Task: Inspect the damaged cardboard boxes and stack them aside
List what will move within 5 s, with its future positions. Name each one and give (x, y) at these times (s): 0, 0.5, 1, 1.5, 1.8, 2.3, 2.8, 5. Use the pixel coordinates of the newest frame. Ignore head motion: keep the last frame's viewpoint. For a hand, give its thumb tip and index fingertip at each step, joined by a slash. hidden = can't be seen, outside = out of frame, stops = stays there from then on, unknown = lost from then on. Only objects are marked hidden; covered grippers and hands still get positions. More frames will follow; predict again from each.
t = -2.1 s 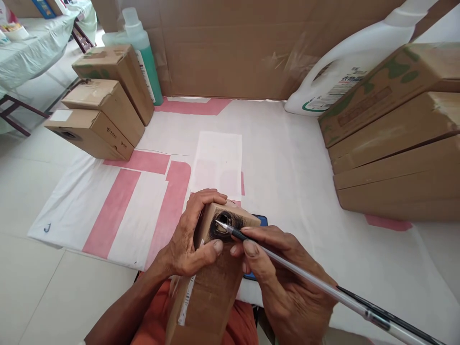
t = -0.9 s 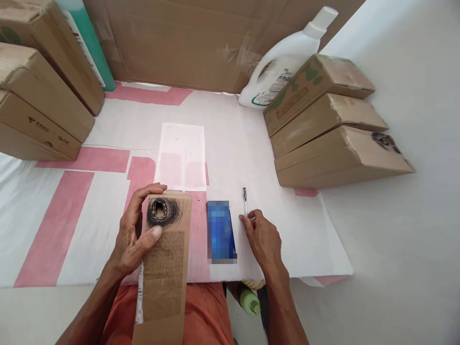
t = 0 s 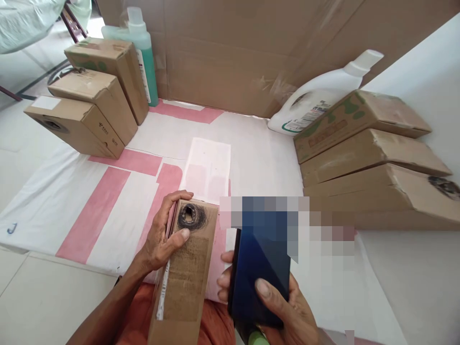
narrow cardboard box with a circled hole: (185, 270) (196, 209) (194, 204) (178, 265) (178, 265) (172, 263) (150, 275) hidden
smartphone: (262, 264) (189, 275) (192, 273) (246, 241) (248, 242) (246, 241) stops
left hand: (190, 229)/(189, 197) (196, 221)/(191, 196) (194, 218)/(190, 195) (182, 222)/(182, 193) (182, 220)/(181, 192) (160, 214)/(161, 186) (125, 246)/(168, 238) (304, 171)/(271, 146)
right hand: (251, 278)/(232, 257) (210, 246)/(171, 276) (208, 242)/(169, 264) (258, 228)/(253, 248) (258, 234)/(265, 260) (255, 242)/(255, 238) (183, 271)/(173, 224) (428, 223)/(370, 206)

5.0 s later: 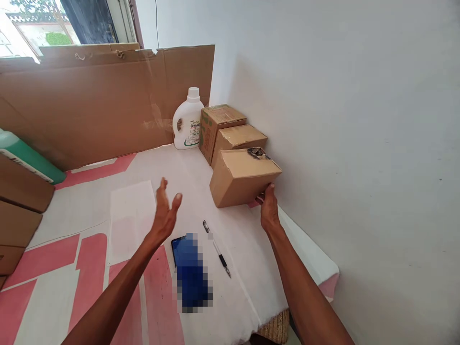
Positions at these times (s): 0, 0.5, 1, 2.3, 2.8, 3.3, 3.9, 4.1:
cardboard box with a torn, blackened corner: (243, 177) (156, 192) (73, 307) outside outside outside outside outside
left hand: (181, 191)/(166, 177) (106, 207)/(133, 188) outside/(58, 301) outside/(69, 323) unknown
right hand: (274, 181)/(257, 180) (181, 223)/(179, 204) (122, 324)/(135, 266) (104, 330)/(101, 318) outside/(95, 288) outside outside outside/(88, 337)

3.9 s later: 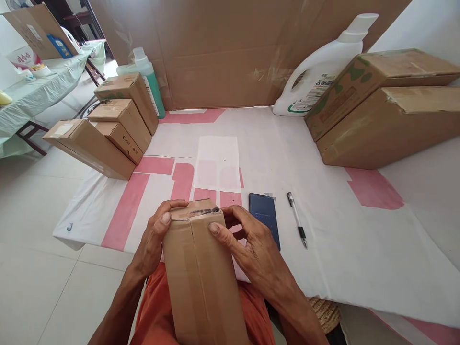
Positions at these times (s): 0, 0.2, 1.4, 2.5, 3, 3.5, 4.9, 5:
clear pen with black grip: (297, 219) (297, 219) (297, 219) (297, 219) (297, 219) (298, 218) (354, 273) (370, 288)
cardboard box with a torn, blackened corner: (203, 273) (205, 274) (189, 272) (169, 233) (163, 251) hidden (226, 267) (227, 267)
left hand: (170, 208)/(188, 206) (184, 214)/(192, 208) (182, 229)/(190, 220) unknown
right hand: (210, 220)/(213, 225) (210, 218)/(212, 210) (192, 242)/(189, 222) (179, 252)/(189, 246) (358, 245)/(363, 248) (299, 227)/(306, 235) unknown

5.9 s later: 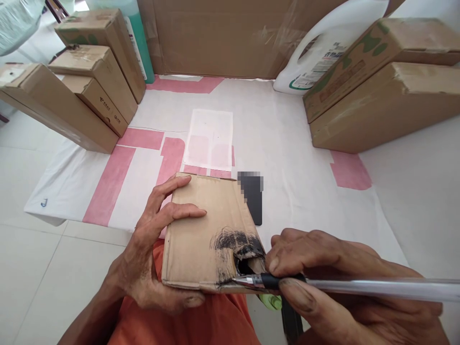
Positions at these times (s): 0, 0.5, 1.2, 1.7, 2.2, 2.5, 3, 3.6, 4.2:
clear pen with black grip: (352, 287) (339, 261) (349, 264) (371, 223) (344, 248) (289, 242) (277, 259) (282, 272) (374, 252)
cardboard box with a torn, blackened corner: (211, 233) (213, 237) (214, 234) (212, 231) (200, 222) (197, 217) (197, 224) (194, 253) (188, 259)
left hand: (206, 304)/(204, 213) (212, 307)/(205, 213) (210, 299)/(204, 211) (209, 297)/(202, 208) (201, 284)/(189, 202) (203, 271)/(187, 196) (195, 277)/(139, 177) (183, 256)/(167, 191) (176, 278)/(172, 225)
right hand: (275, 273)/(280, 285) (266, 239)/(271, 253) (287, 237)/(292, 258) (319, 203)/(314, 218) (282, 193)/(264, 185) (252, 193)/(235, 176) (234, 230)/(241, 202) (247, 244)/(233, 222) (288, 211)/(271, 212)

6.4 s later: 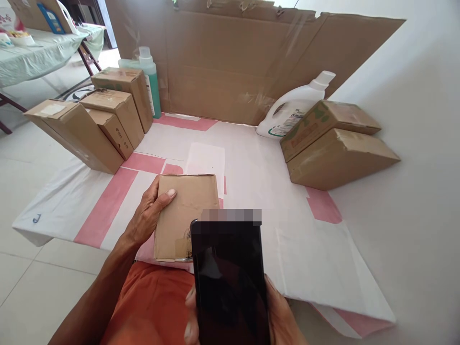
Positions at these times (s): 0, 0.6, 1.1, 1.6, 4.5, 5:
smartphone: (229, 286) (229, 281) (241, 244) (229, 236) stops
cardboard box with a torn, blackened corner: (183, 216) (181, 215) (176, 208) (178, 206) hidden (72, 175)
taped cardboard box with a small black mark: (339, 158) (339, 158) (339, 158) (339, 158) (339, 158) (277, 124)
left hand: (176, 187)/(180, 184) (170, 188)/(173, 178) (158, 184)/(164, 179) (157, 182)/(164, 179) (283, 135)/(275, 138) (217, 142)/(224, 139)
right hand: (262, 272)/(189, 326) (260, 264)/(199, 270) (257, 236)/(236, 234) (234, 229)/(236, 245) (377, 169)/(324, 167) (291, 145)/(265, 138)

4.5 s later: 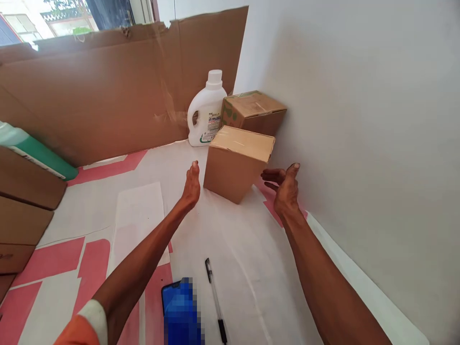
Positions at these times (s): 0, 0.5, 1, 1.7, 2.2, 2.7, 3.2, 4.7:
taped cardboard box with a small black mark: (237, 163) (154, 196) (97, 263) (109, 287) (111, 276) (85, 285) (83, 282) outside
left hand: (195, 163)/(199, 161) (102, 223)/(130, 199) outside/(63, 277) (24, 318)/(68, 273) (51, 296)/(83, 267) outside/(53, 276) outside/(38, 309) outside/(4, 317)
right hand: (297, 163)/(258, 171) (188, 192)/(171, 181) unknown

